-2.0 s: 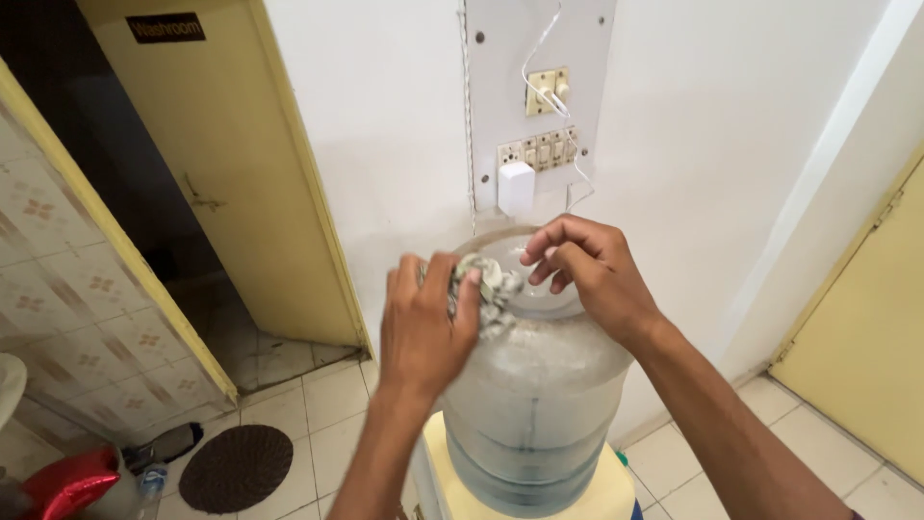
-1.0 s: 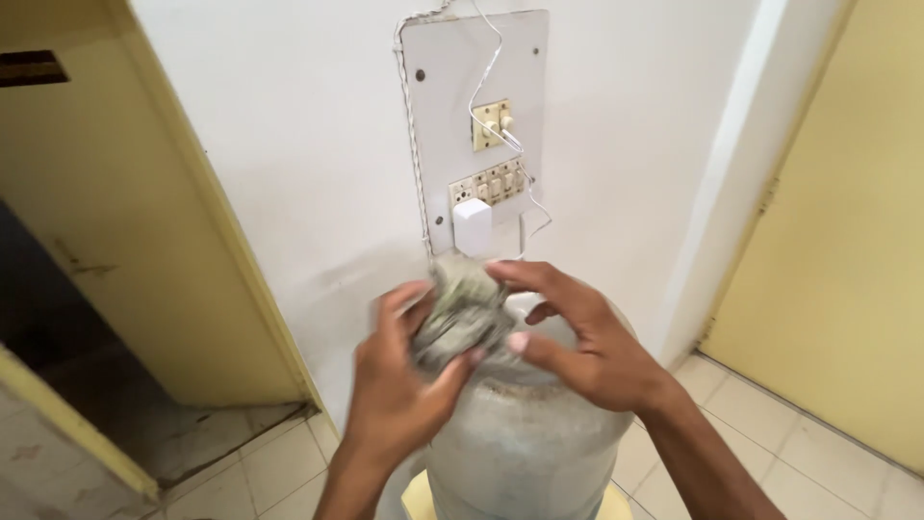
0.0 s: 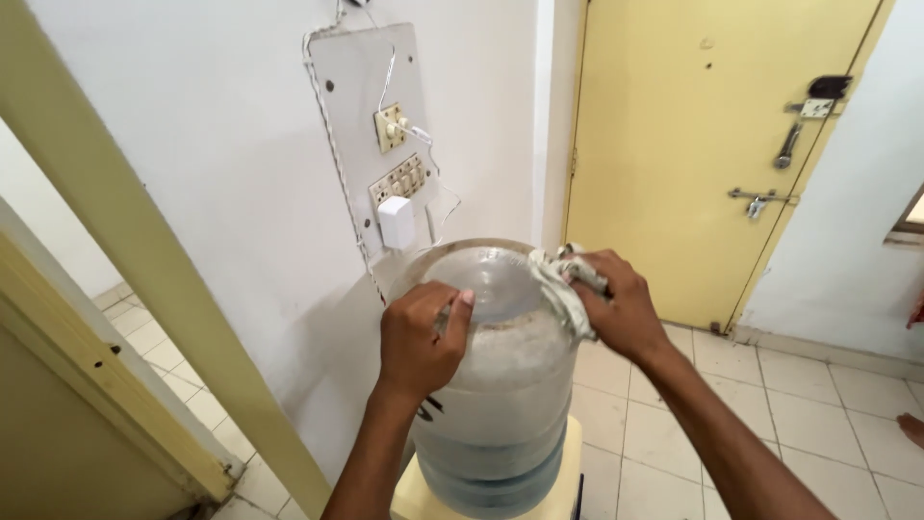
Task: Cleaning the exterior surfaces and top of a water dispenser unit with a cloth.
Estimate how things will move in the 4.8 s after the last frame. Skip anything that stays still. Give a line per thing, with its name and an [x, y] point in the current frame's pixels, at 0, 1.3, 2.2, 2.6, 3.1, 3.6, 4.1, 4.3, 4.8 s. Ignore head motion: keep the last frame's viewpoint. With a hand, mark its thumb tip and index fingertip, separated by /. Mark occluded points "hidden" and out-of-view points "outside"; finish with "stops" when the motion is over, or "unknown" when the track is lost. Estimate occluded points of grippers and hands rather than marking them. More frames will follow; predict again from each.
crumpled grey-green cloth: [566, 286] [535, 267] [421, 283] [537, 267] [475, 258] [549, 241] [523, 264] [525, 245] [536, 241]
left hand: [465, 295]/[461, 305] [492, 328]/[481, 319] [545, 336]/[400, 288] [536, 344]/[444, 296] [538, 288]/[470, 285] [564, 272]/[488, 288] [559, 274]/[513, 289] [558, 277]/[514, 285] [558, 276]/[521, 282]
right hand: [563, 292]/[561, 267] [531, 260]/[529, 243] [427, 301]/[394, 284] [564, 314]/[533, 292] [491, 266]/[440, 251] [574, 250]/[521, 259] [537, 260]/[496, 258] [535, 244]/[500, 243] [541, 247]/[520, 242]

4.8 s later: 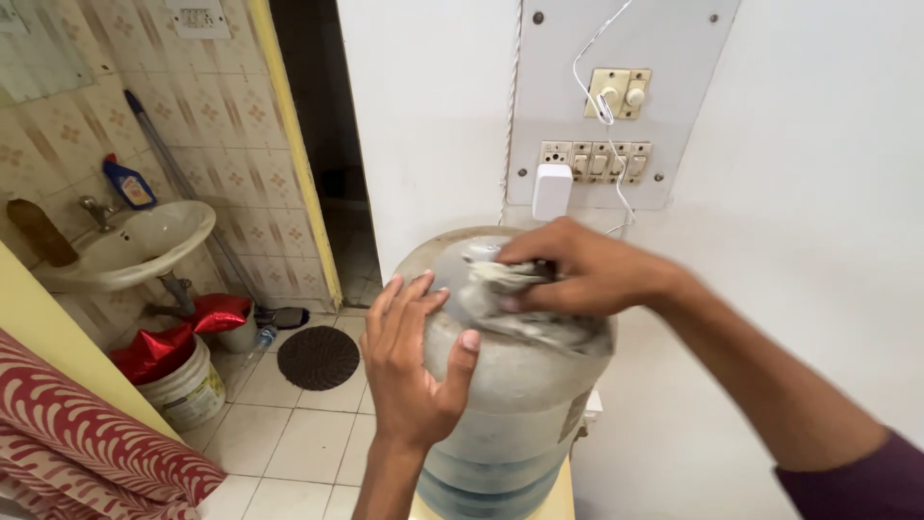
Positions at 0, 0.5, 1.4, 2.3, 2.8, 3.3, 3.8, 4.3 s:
crumpled grey-green cloth: [520, 296] [437, 262] [472, 319] [571, 268] [587, 281] [503, 371] [500, 280] [510, 262]
left hand: [473, 336]/[443, 300] [467, 338]/[436, 295] [482, 357]/[442, 276] [565, 284]/[556, 225] [461, 274]/[456, 264] [429, 271]/[450, 259] [418, 279]/[446, 264] [434, 281]/[435, 263]
right hand: [508, 302]/[504, 279] [453, 275]/[431, 246] [495, 357]/[458, 247] [557, 300]/[571, 204] [581, 319]/[580, 278] [516, 410]/[514, 383] [519, 272]/[511, 200] [521, 288]/[468, 257]

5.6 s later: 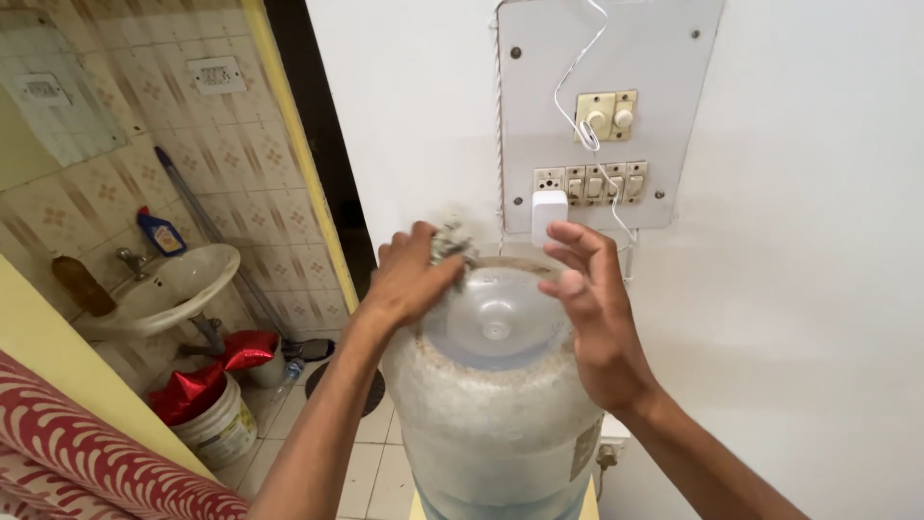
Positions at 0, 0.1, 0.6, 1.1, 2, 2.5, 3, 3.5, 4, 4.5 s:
crumpled grey-green cloth: [450, 243] [524, 294] [541, 311] [570, 376] [552, 281] [524, 377] [499, 480] outside [507, 456] outside
left hand: [464, 264]/[440, 244] [508, 298]/[482, 262] [456, 273]/[463, 237] [449, 319]/[462, 318] [428, 334]/[446, 316] [486, 419]/[470, 370] [480, 447]/[477, 409] outside/[439, 484] [470, 518]/[432, 463] [439, 513]/[427, 464]
right hand: [584, 276]/[555, 224] [544, 281]/[549, 227] [532, 329]/[542, 285] [549, 403]/[561, 369] [545, 281]/[546, 272] [503, 388]/[518, 378] [484, 476]/[499, 484] outside [506, 474]/[529, 446] outside

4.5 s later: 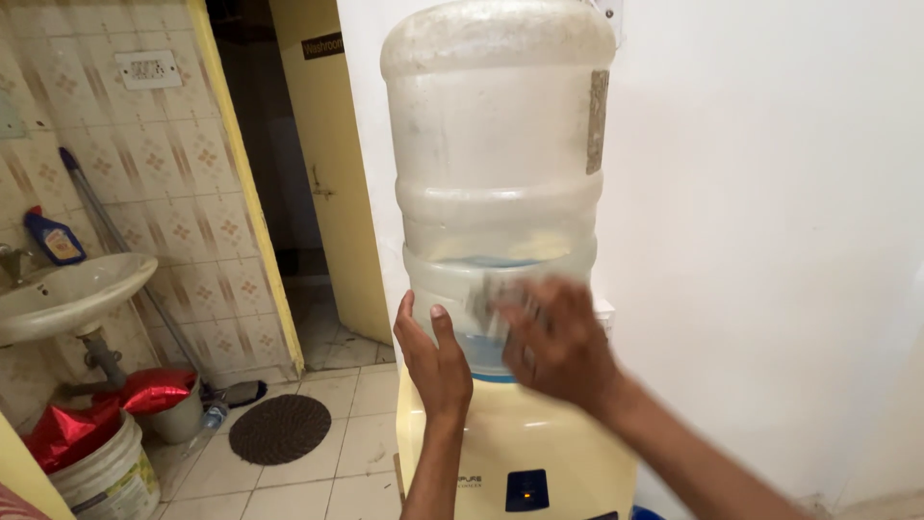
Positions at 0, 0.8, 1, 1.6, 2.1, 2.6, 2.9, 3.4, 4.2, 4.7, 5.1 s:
crumpled grey-green cloth: [500, 303] [537, 331] [584, 78] [513, 305] [488, 324] [489, 350] [454, 306] [458, 84] [470, 376] [554, 397] [534, 397]
left hand: [436, 309]/[412, 292] [442, 314]/[415, 297] [442, 313]/[417, 299] [440, 311]/[415, 296] [434, 317]/[417, 301] [514, 411]/[467, 347] [488, 327]/[453, 290] [461, 119]/[440, 74] [482, 407]/[444, 376] [569, 431]/[527, 387] [484, 430]/[443, 386]
right hand: [521, 333]/[503, 306] [539, 358]/[525, 341] [566, 122]/[584, 72] [519, 324]/[502, 318] [501, 330]/[480, 318] [545, 382]/[535, 307] [569, 365]/[568, 385] [551, 374]/[567, 405] [571, 379]/[572, 394] [568, 410]/[562, 376] [528, 430]/[535, 398]

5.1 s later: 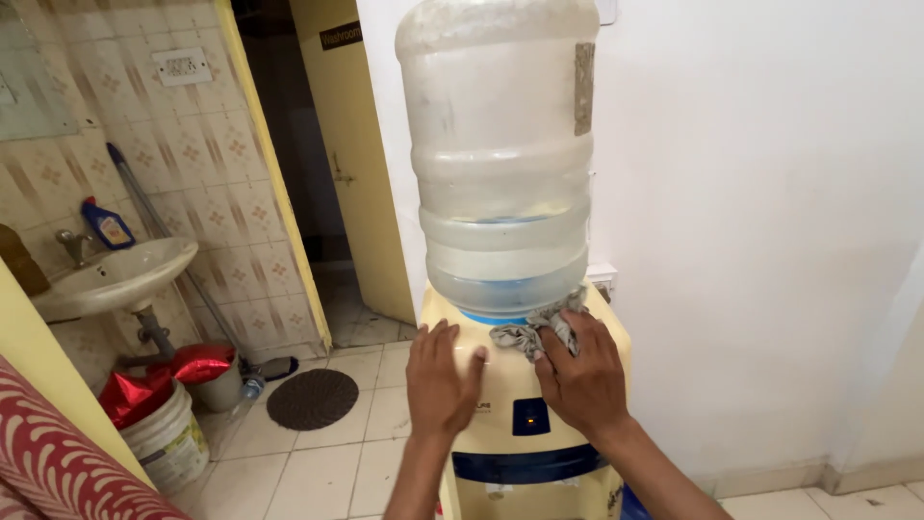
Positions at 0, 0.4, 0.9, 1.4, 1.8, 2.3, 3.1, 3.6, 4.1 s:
crumpled grey-green cloth: [537, 331] [467, 324] [573, 306] [485, 325] [585, 315] [516, 325] [461, 327] [568, 308] [457, 335]
left hand: [493, 364]/[456, 328] [440, 352]/[441, 323] [460, 342]/[445, 319] [453, 360]/[446, 324] [454, 361]/[451, 337] [464, 348]/[458, 328] [457, 357]/[444, 325] [448, 352]/[443, 332] [447, 360]/[437, 327]
right hand: [532, 359]/[537, 331] [473, 334]/[478, 326] [564, 317]/[571, 314] [497, 343]/[503, 329] [578, 344]/[582, 319] [528, 345]/[528, 322] [467, 345]/[467, 321] [571, 317]/[572, 300] [466, 347]/[466, 328]

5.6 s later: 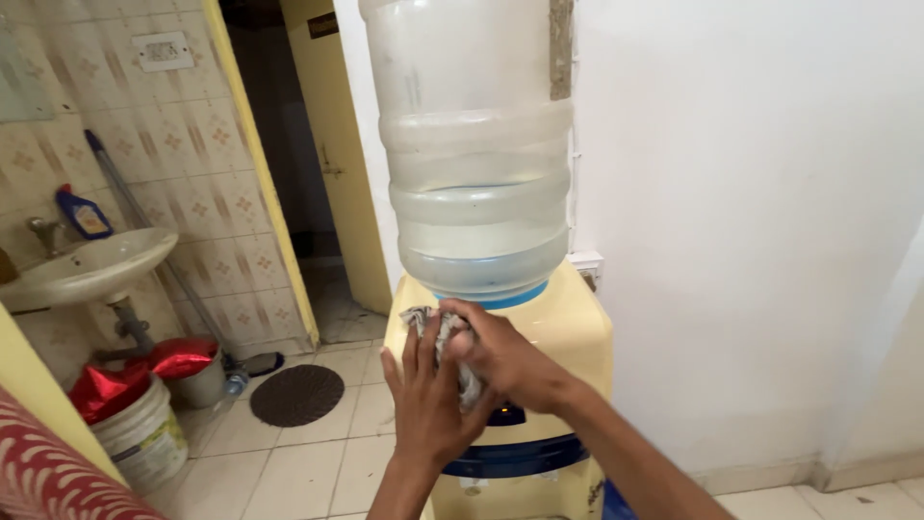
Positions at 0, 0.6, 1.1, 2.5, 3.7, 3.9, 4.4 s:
crumpled grey-green cloth: [442, 344] [406, 290] [432, 306] [565, 279] [457, 401] [484, 414] [431, 337]
left hand: [498, 393]/[428, 323] [405, 299]/[393, 266] [443, 324]/[424, 306] [461, 343]/[431, 314] [394, 347]/[437, 322] [394, 350]/[435, 326] [425, 361]/[422, 324]
right hand: [447, 349]/[474, 288] [534, 336]/[543, 307] [539, 335]/[544, 310] [576, 288]/[567, 268] [452, 423]/[450, 415] [493, 439]/[487, 431] [422, 369]/[434, 331]

